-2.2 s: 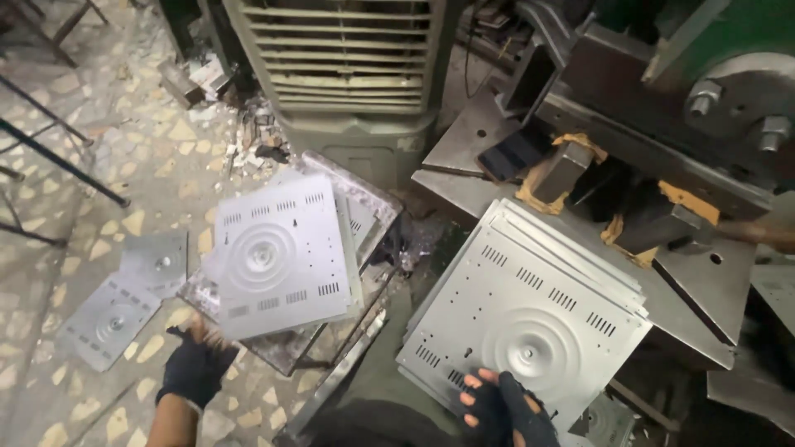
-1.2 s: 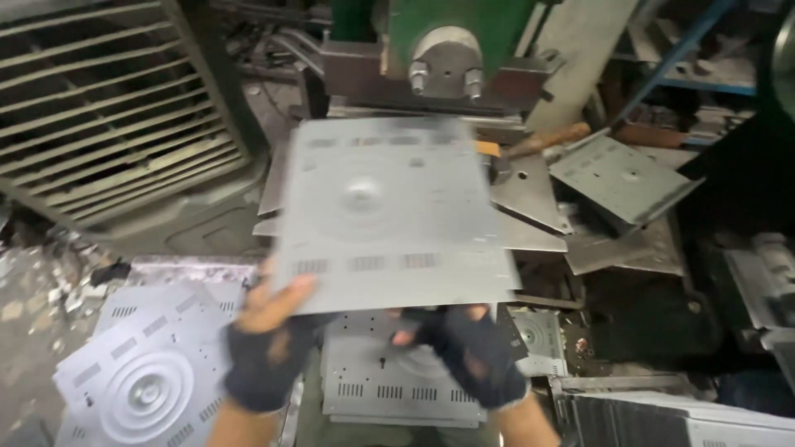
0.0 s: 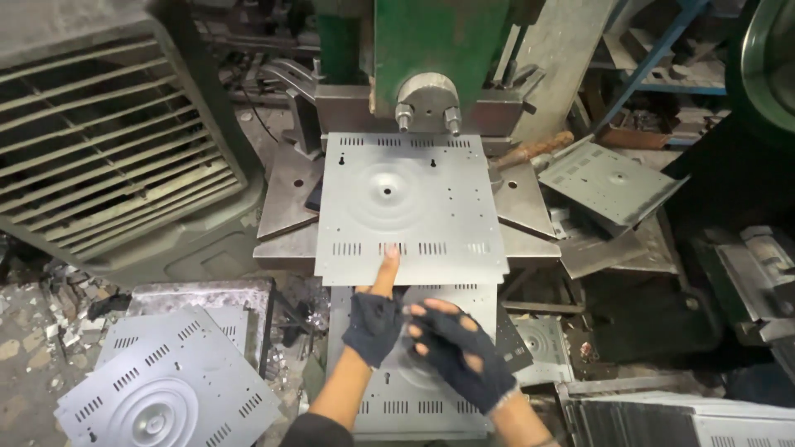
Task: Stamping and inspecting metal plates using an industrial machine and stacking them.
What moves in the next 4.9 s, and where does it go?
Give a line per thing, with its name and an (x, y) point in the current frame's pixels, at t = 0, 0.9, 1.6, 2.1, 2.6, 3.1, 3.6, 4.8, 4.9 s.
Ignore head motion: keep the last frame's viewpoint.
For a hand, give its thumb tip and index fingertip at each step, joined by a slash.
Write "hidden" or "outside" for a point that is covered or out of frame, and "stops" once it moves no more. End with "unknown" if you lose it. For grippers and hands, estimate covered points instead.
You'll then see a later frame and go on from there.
vented square metal plate: (407, 209) (478, 184) (413, 205) (407, 341) stops
vented square metal plate: (168, 397) (168, 397) (168, 397) (163, 399) (109, 407) (399, 205) (440, 180) (444, 206) (447, 187)
left hand: (391, 262)/(400, 271) (383, 186)/(404, 193) (354, 233)/(346, 226) (220, 361)/(178, 350) (206, 325)/(195, 307) (327, 283)/(326, 262) (393, 253)/(397, 240) (363, 206)/(352, 207) (353, 193)/(366, 183)
right hand: (466, 334)/(433, 297) (501, 247)/(528, 214) (459, 281)/(451, 262) (447, 389)/(421, 409) (426, 374)/(405, 390) (417, 295)/(423, 270) (443, 242)/(479, 216) (487, 269)/(488, 250) (455, 260)/(484, 234)

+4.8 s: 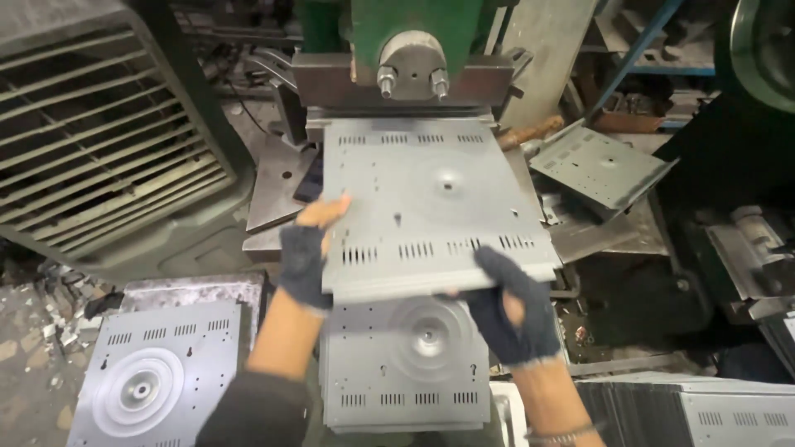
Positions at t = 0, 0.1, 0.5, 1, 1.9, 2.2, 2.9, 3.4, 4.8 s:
vented square metal plate: (432, 202) (433, 183) (428, 175) (418, 205) (393, 329) (392, 308) (395, 307) (399, 313) (395, 318)
stack of bent metal plates: (406, 340) (406, 340) (406, 340) (406, 340) (393, 330) (392, 313) (395, 310) (399, 316) (395, 320)
left hand: (353, 205)/(343, 207) (341, 193)/(355, 182) (352, 160)/(336, 175) (361, 210)/(340, 201) (340, 316)/(301, 308) (341, 306)/(293, 299) (340, 296)/(316, 292) (348, 301)/(336, 326) (297, 336)/(314, 323)
right hand: (480, 264)/(481, 245) (447, 257)/(475, 229) (441, 238)/(473, 212) (464, 264)/(455, 256) (434, 304)/(455, 293) (428, 281)/(458, 267) (450, 266)/(463, 270) (442, 305)/(447, 300) (474, 364)/(472, 327)

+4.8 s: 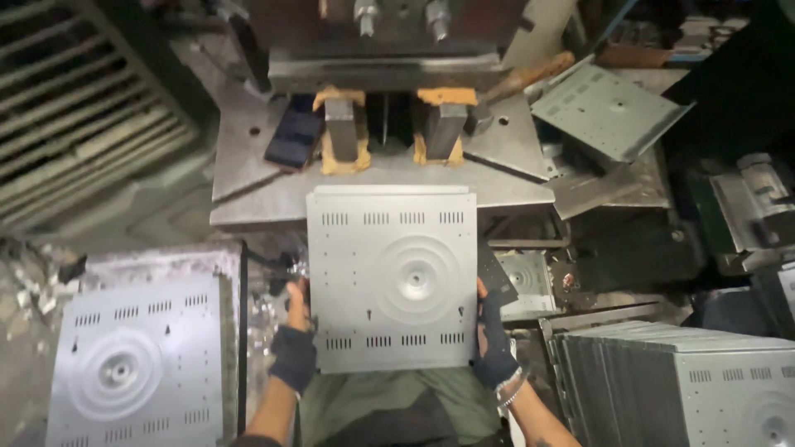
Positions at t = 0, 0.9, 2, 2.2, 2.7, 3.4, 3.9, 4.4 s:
vented square metal plate: (394, 278) (406, 284) (421, 278) (418, 280) (426, 278) (425, 276) (404, 284) (404, 284)
stack of bent metal plates: (394, 279) (406, 284) (420, 278) (417, 280) (425, 278) (424, 277) (404, 286) (404, 286)
vented square metal plate: (137, 369) (137, 369) (113, 380) (106, 387) (126, 387) (168, 416) outside (88, 433)
bunch of flat metal plates: hidden hidden (150, 374) (143, 381) (159, 380) (192, 408) (152, 426) (175, 347)
left hand: (289, 296)/(307, 282) (346, 235)/(340, 264) (251, 298)/(183, 252) (250, 303)/(183, 251) (184, 325)/(126, 314) (150, 440)/outside outside (121, 417)/(64, 421)
right hand: (480, 326)/(477, 286) (449, 220)/(455, 242) (461, 241)/(461, 217) (464, 248)/(457, 213) (471, 248)/(464, 211) (459, 220)/(475, 244) (260, 417)/(252, 383) (352, 385)/(338, 382)

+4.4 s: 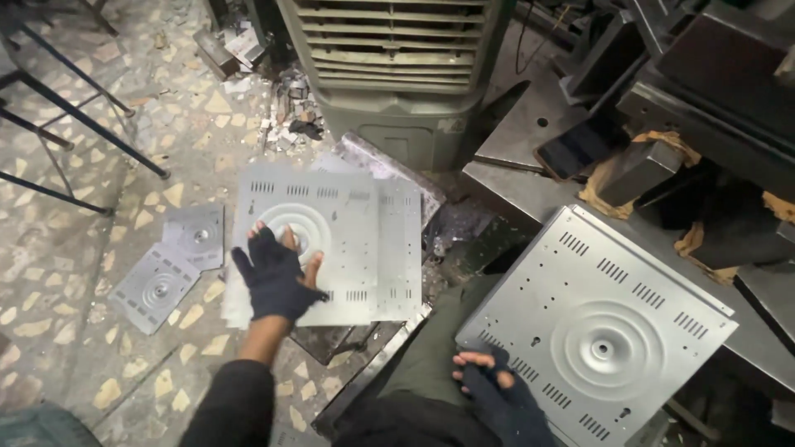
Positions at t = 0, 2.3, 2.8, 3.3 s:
vented square metal plate: (307, 248) outside (765, 239) (761, 314)
left hand: (315, 251)/(283, 223) (777, 255)/(764, 278) (648, 296)/(658, 263) (604, 201)/(678, 199)
right hand: (473, 376)/(460, 361) (735, 306)/outside (684, 344)/(742, 327) outside

